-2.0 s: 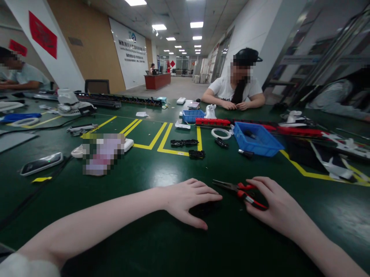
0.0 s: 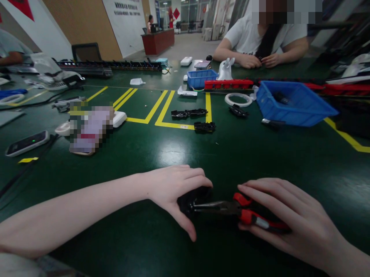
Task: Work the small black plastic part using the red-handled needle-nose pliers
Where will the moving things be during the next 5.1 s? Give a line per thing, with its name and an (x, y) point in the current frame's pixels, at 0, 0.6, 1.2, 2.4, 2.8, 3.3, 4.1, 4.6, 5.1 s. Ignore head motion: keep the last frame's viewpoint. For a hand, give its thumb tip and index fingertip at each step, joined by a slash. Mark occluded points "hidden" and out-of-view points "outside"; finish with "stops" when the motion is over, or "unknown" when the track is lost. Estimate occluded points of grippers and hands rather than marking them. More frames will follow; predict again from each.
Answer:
red-handled needle-nose pliers: (239, 209) (239, 211) (246, 202) (239, 208) (244, 204) (240, 205) (234, 206) (243, 206) (236, 210)
small black plastic part: (193, 202) (194, 204) (198, 196) (193, 202) (196, 201) (198, 199) (196, 202) (194, 203) (195, 208)
left hand: (194, 244)/(213, 189) (193, 247)/(215, 192) (206, 232)/(222, 183) (195, 216)/(228, 196) (204, 215)/(226, 187) (215, 227)/(199, 196) (210, 230)/(194, 199) (210, 232)/(192, 201) (208, 235)/(192, 203)
right hand: (246, 216)/(238, 188) (242, 223)/(236, 189) (251, 209)/(248, 181) (246, 214)/(242, 189) (250, 211)/(247, 187) (245, 215)/(241, 189) (242, 214)/(237, 190) (248, 214)/(246, 189) (243, 218)/(239, 192)

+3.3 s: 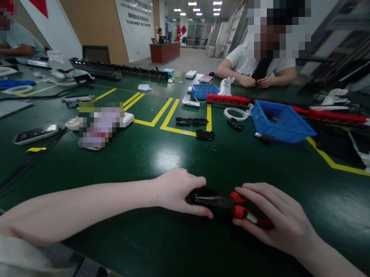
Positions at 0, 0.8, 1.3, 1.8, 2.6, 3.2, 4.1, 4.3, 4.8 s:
small black plastic part: (198, 197) (196, 199) (194, 200) (195, 204) stops
left hand: (212, 220)/(199, 194) (208, 224)/(194, 197) (208, 225)/(192, 198) (206, 228)/(192, 200) (206, 228)/(193, 201) (206, 228)/(192, 201) (206, 224)/(193, 199) (206, 225)/(193, 199) (206, 222)/(195, 196)

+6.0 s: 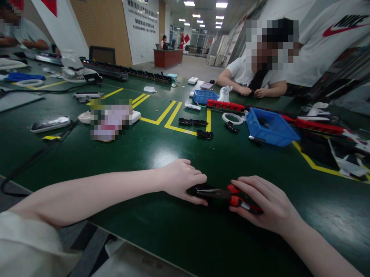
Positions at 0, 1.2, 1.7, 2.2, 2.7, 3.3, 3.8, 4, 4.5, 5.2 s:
right hand: (232, 203)/(231, 182) (232, 195)/(231, 179) (231, 198)/(231, 180) (232, 198)/(233, 179) (230, 199)/(230, 178) (230, 201)/(228, 182) (230, 202)/(230, 183) (230, 201)/(230, 183) (233, 201)/(233, 182) (229, 201)/(229, 183)

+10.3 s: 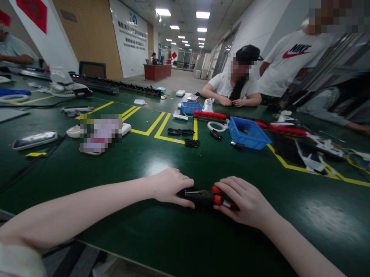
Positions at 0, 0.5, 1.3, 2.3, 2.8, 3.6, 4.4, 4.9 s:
left hand: (194, 209)/(185, 190) (194, 209)/(185, 190) (194, 209)/(185, 191) (194, 208)/(185, 191) (194, 208)/(184, 191) (194, 201)/(184, 187) stops
right hand: (216, 202)/(215, 186) (214, 203)/(211, 187) (213, 203)/(212, 187) (215, 201)/(214, 183) (214, 202)/(213, 183) (214, 202)/(212, 185) (214, 201)/(211, 184) (213, 200)/(210, 179)

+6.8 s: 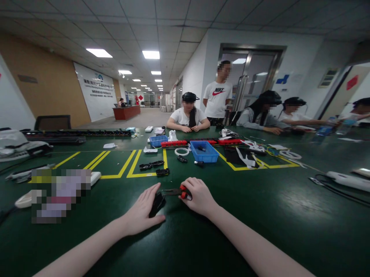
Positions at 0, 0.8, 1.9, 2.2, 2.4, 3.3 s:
red-handled needle-nose pliers: (180, 192) (177, 201) (182, 199) (182, 197) (182, 200) (176, 211)
small black plastic part: (157, 204) (156, 205) (155, 206) (156, 210) (157, 215) (157, 227)
left hand: (163, 215)/(162, 183) (163, 215)/(161, 185) (164, 216)/(161, 184) (165, 221)/(165, 196) (165, 227)/(165, 206) (166, 244)/(167, 216)
right hand: (182, 196)/(182, 188) (175, 214)/(175, 192) (184, 196)/(182, 195) (183, 195)/(183, 194) (182, 197)/(182, 197) (177, 204)/(176, 204)

